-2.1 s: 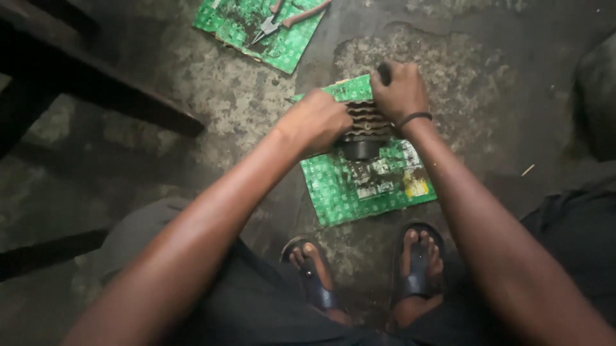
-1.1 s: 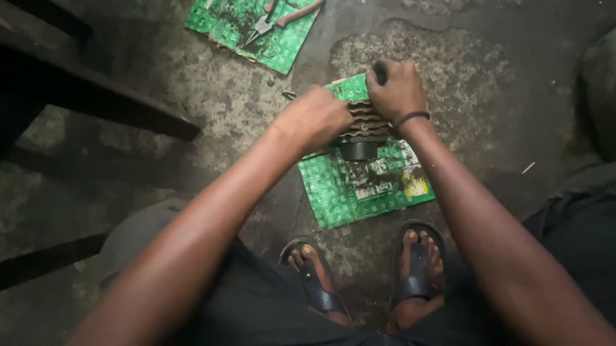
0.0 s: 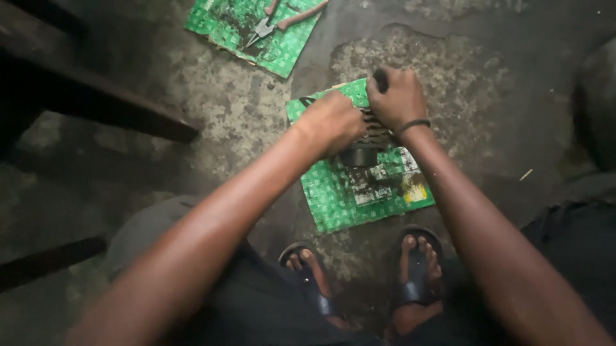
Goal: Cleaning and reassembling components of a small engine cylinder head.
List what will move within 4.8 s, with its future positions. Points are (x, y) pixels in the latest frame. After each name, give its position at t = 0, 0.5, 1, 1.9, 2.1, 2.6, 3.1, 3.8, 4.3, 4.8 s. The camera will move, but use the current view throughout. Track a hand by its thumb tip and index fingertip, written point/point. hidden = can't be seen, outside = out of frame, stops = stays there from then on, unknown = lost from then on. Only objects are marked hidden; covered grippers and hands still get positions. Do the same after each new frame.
flat metal scraper blade: (340, 117) (341, 118) hidden hidden (350, 123) (319, 134) (334, 134) (320, 132) (329, 124) (324, 125)
left hand: (349, 128)/(343, 135) (350, 130)/(343, 136) (331, 131)/(327, 123) (333, 133)/(329, 131) (339, 127)/(338, 121) (329, 134)/(328, 130) (336, 139)/(329, 137) (330, 140)/(327, 142) (338, 140)/(333, 143) (337, 134)/(335, 136)

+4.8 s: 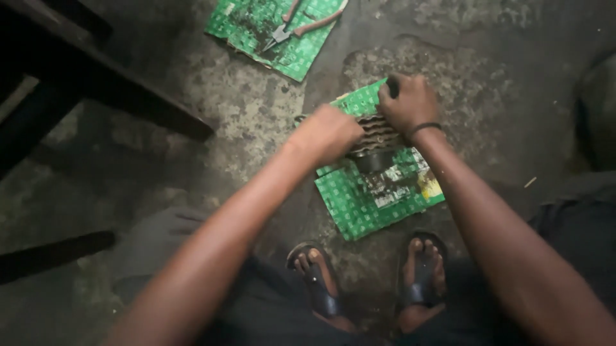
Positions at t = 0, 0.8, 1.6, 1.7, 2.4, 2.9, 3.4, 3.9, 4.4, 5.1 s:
finned metal engine cylinder: (375, 140) (372, 140) (372, 138) (374, 139) (373, 138) (372, 141) (369, 137) (366, 128) (368, 116) (372, 118)
flat metal scraper blade: (335, 131) hidden hidden hidden hidden hidden (345, 135) (334, 134) (339, 117) (350, 113)
green cardboard mat with yellow patch: (371, 160) (371, 160) (371, 160) (371, 160) (371, 160) (370, 162) (367, 155) (363, 153) (354, 141) (356, 140)
left hand: (347, 139)/(345, 141) (329, 137)/(327, 142) (337, 138)/(334, 143) (339, 137)/(335, 143) (343, 141)/(340, 145) (343, 128)/(338, 123) (346, 146)/(341, 139) (330, 147)/(330, 140) (333, 120)/(330, 112) (349, 117)/(345, 106)
right hand: (381, 87)/(387, 85) (380, 87)/(387, 89) (382, 85)/(389, 86) (383, 85)/(390, 86) (377, 88)/(386, 89) (381, 88)/(390, 86) (395, 96)/(402, 106) (400, 87)/(404, 98) (402, 87)/(408, 106) (415, 85)/(416, 106)

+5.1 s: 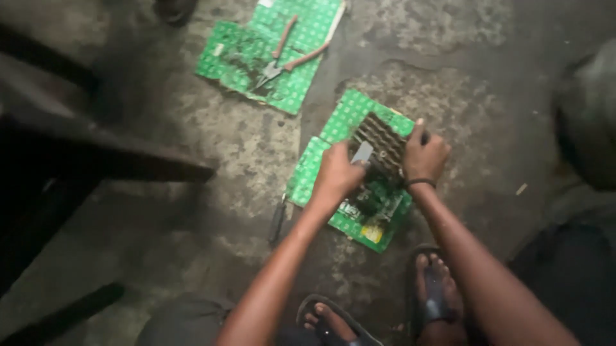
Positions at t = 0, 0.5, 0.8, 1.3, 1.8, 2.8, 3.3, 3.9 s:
left hand: (361, 160)/(355, 147) (400, 142)/(385, 141) (371, 155)/(369, 154) (375, 151)/(366, 148) (383, 176)/(376, 168) (387, 172)/(379, 170) (390, 168)/(380, 166) (396, 161)/(386, 169)
right hand: (419, 120)/(420, 137) (425, 121)/(411, 136) (424, 118)/(414, 133) (422, 117)/(417, 133) (427, 118)/(410, 134) (424, 114)/(402, 129) (408, 116)/(393, 138) (396, 115)/(390, 142)

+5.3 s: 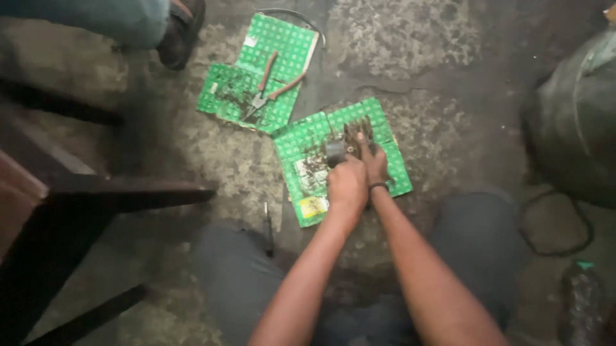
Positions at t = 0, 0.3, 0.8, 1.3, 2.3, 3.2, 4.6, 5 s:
flat metal scraper blade: hidden hidden hidden hidden (335, 169) (342, 166) (341, 164) (340, 156)
left hand: (356, 168)/(350, 166) (345, 194)/(341, 191) (360, 179)/(353, 179) (363, 155)/(361, 162) (349, 189)/(344, 184) (357, 177)/(347, 169) (344, 188)/(340, 186) (355, 182)/(350, 181)
right hand: (360, 137)/(362, 146) (360, 133)/(366, 138) (360, 132)/(365, 139) (359, 133)/(363, 144) (346, 134)/(355, 144) stops

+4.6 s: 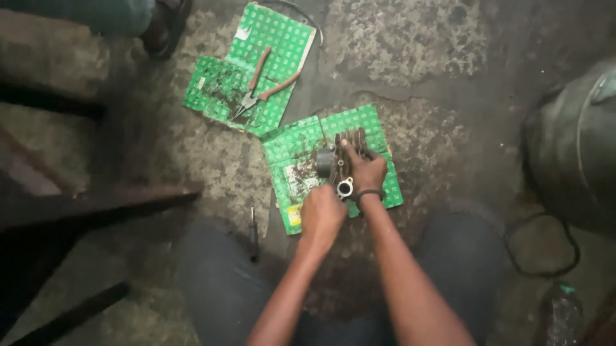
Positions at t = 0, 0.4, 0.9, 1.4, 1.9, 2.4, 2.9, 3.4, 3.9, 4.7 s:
finned metal engine cylinder: (343, 161) (341, 159) (343, 158) (348, 168) (344, 185) (345, 182) stops
flat metal scraper blade: (334, 175) (333, 167) (334, 167) (318, 170) (321, 199) hidden hidden hidden hidden hidden
green cardboard mat with yellow patch: (332, 168) (332, 168) (332, 168) (332, 168) (343, 195) stops
left hand: (336, 201)/(332, 198) (347, 196)/(342, 194) (350, 191)/(347, 191) (317, 179)/(313, 170) (318, 220)/(324, 200) (325, 202)/(340, 196) (338, 196)/(335, 192) (325, 188)/(325, 187) (333, 188)/(334, 182) (340, 184)/(342, 179)
right hand: (344, 143)/(356, 151) (342, 143)/(356, 150) (345, 145)/(354, 157) (351, 148)/(360, 154) (329, 186)/(344, 175) (331, 173)/(338, 163) (344, 171)/(339, 162) (334, 165)/(344, 160) (353, 147)/(357, 165) (353, 148)/(353, 160)

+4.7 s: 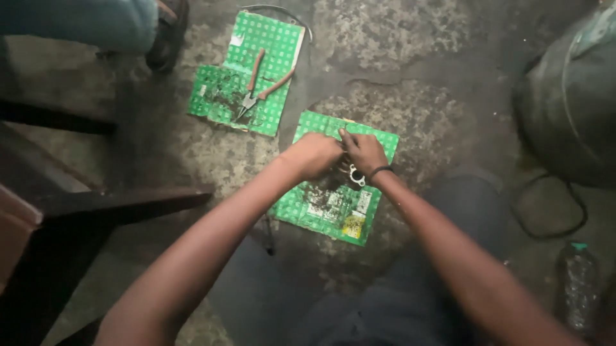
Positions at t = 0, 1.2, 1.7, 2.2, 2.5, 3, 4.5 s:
flat metal scraper blade: hidden hidden hidden (319, 166) (325, 191) (338, 201) (326, 192)
green cardboard mat with yellow patch: (337, 178) (337, 178) (337, 178) (337, 178) (337, 178) (337, 178) (326, 170)
left hand: (333, 168)/(335, 163) (349, 178)/(345, 164) (339, 180)/(343, 174) (310, 178)/(310, 169) (322, 198)/(317, 192) (337, 212)/(328, 205) (330, 204)/(324, 201)
right hand: (342, 132)/(345, 145) (345, 146)/(347, 142) (343, 129)/(348, 141) (343, 129)/(350, 139) (342, 129)/(346, 137) (325, 160)/(343, 142) (335, 139)/(351, 148)

